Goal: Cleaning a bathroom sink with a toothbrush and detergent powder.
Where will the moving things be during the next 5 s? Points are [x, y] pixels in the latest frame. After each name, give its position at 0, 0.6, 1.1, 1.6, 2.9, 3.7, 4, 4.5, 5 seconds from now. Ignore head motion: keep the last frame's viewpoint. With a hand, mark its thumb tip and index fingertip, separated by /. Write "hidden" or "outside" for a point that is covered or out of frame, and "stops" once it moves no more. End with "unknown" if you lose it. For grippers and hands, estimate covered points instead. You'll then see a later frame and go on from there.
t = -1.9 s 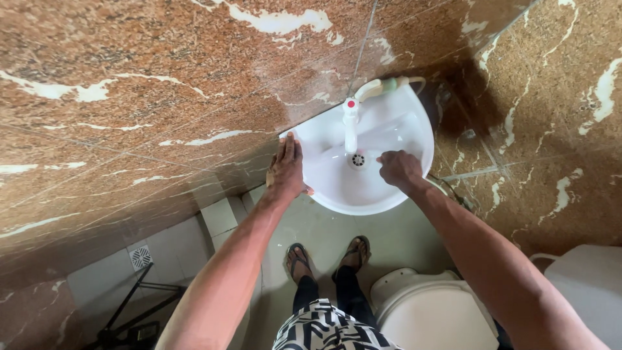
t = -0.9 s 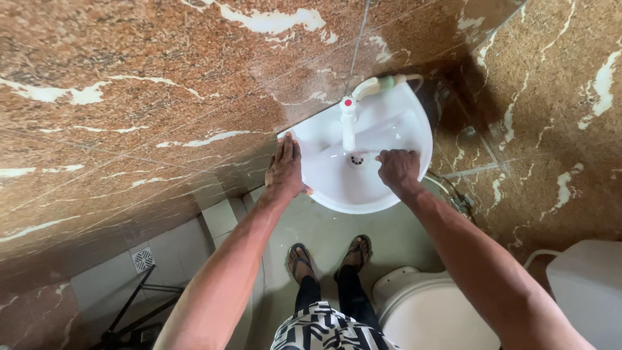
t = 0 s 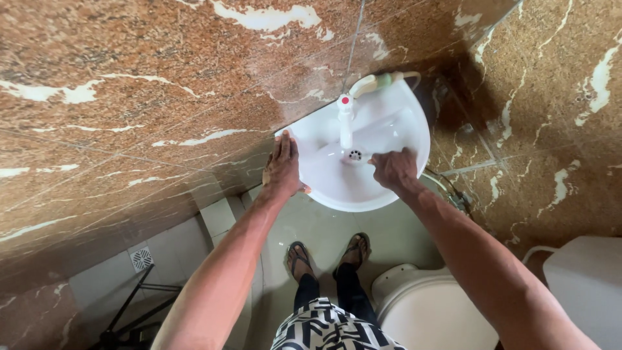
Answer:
red and white toothbrush: [367, 161] [376, 157] [374, 166] [372, 167] [349, 168] stops
right hand: [374, 167]/[371, 169] [381, 159]/[387, 158] [377, 167]/[383, 167] [378, 167]/[387, 170] [346, 169]/[351, 168] [346, 170]/[347, 167] [349, 176]/[352, 174] [347, 173]/[348, 170] [345, 179]/[348, 184]

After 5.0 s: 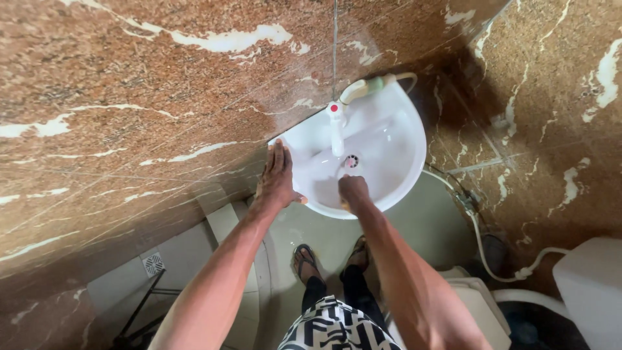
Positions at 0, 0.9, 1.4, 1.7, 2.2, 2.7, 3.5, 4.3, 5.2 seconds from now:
red and white toothbrush: [347, 173] [359, 151] [369, 158] [372, 155] [366, 161] [368, 162] [357, 173] [374, 160] [361, 173]
right hand: [346, 181]/[349, 185] [376, 153]/[376, 154] [377, 160]/[381, 165] [380, 158]/[389, 162] [383, 166]/[370, 162] [379, 172]/[373, 166] [362, 180]/[364, 181] [390, 168]/[388, 164] [371, 176]/[370, 176]

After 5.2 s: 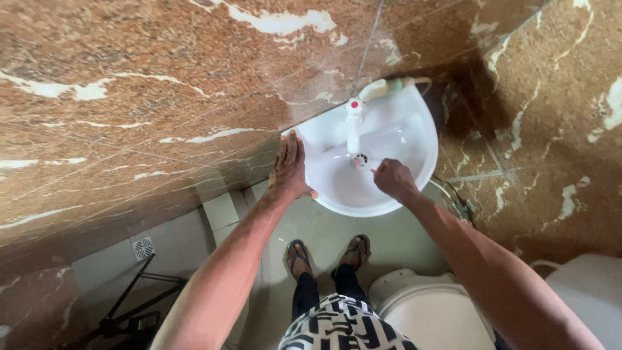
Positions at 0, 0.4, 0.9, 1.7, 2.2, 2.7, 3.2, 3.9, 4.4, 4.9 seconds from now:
red and white toothbrush: [372, 170] [367, 179] [380, 170] [385, 159] [382, 163] [385, 161] [379, 170] [372, 172] [384, 164] [374, 171]
right hand: [382, 175]/[381, 174] [375, 185]/[375, 184] [389, 173]/[389, 172] [386, 172]/[383, 168] [390, 171]/[385, 165] [392, 166]/[388, 170] [383, 177]/[383, 175] [375, 182]/[376, 175] [391, 172]/[390, 171] [387, 173]/[385, 174]

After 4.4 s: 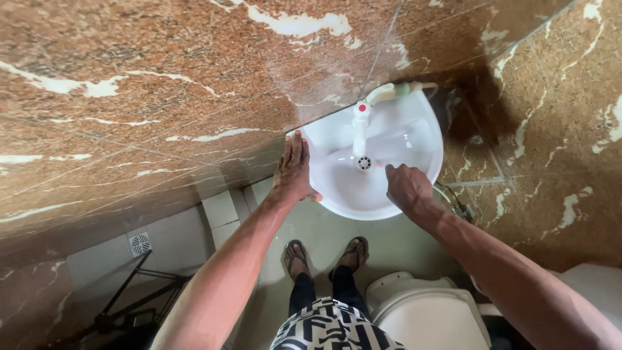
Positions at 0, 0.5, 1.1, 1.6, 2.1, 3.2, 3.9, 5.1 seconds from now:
red and white toothbrush: [388, 169] [377, 175] [386, 166] [380, 177] [375, 173] [378, 175] [375, 170] [384, 159]
right hand: [394, 177]/[393, 176] [390, 177]/[388, 178] [397, 168]/[394, 167] [388, 178]/[388, 176] [384, 183]/[384, 183] [388, 184]/[386, 179] [394, 168]/[387, 167] [393, 167]/[386, 165]

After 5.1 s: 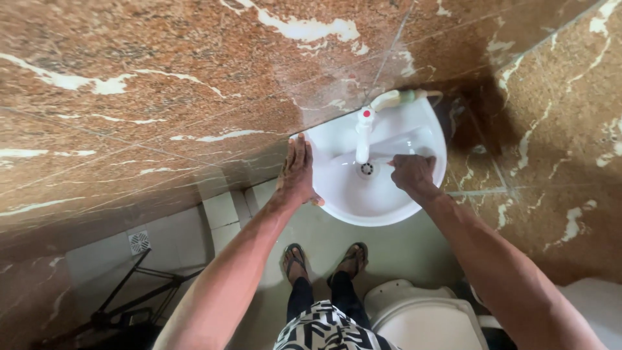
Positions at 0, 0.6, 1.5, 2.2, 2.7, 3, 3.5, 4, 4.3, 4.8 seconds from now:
red and white toothbrush: [387, 162] [377, 175] [386, 167] [392, 170] [381, 175] [385, 170] [379, 177] [417, 139] [419, 138] [436, 122]
right hand: [396, 170]/[389, 169] [388, 178]/[384, 179] [401, 174]/[395, 173] [396, 174]/[404, 177] [391, 176]/[391, 176] [387, 173]/[390, 176] [387, 175]/[387, 176] [404, 169]/[410, 171] [429, 140]/[431, 142] [429, 138]/[429, 141]

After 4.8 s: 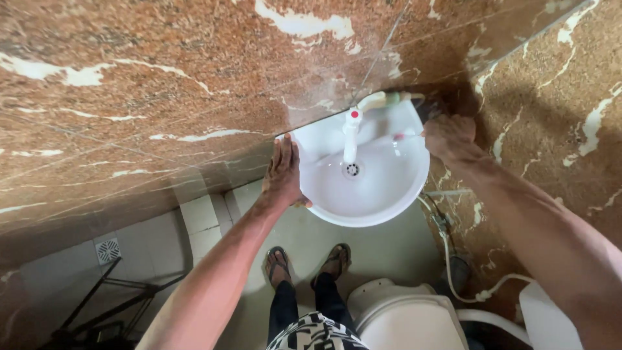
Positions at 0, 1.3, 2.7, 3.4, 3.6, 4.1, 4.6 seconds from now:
red and white toothbrush: [418, 135] [370, 214] [402, 190] [331, 200] [334, 208] [354, 221] [368, 210]
right hand: [411, 150]/[411, 152] [381, 210]/[384, 224] [394, 197]/[400, 207] [349, 204]/[353, 216] [337, 202]/[335, 218] [363, 232]/[358, 236] [364, 238]/[367, 229]

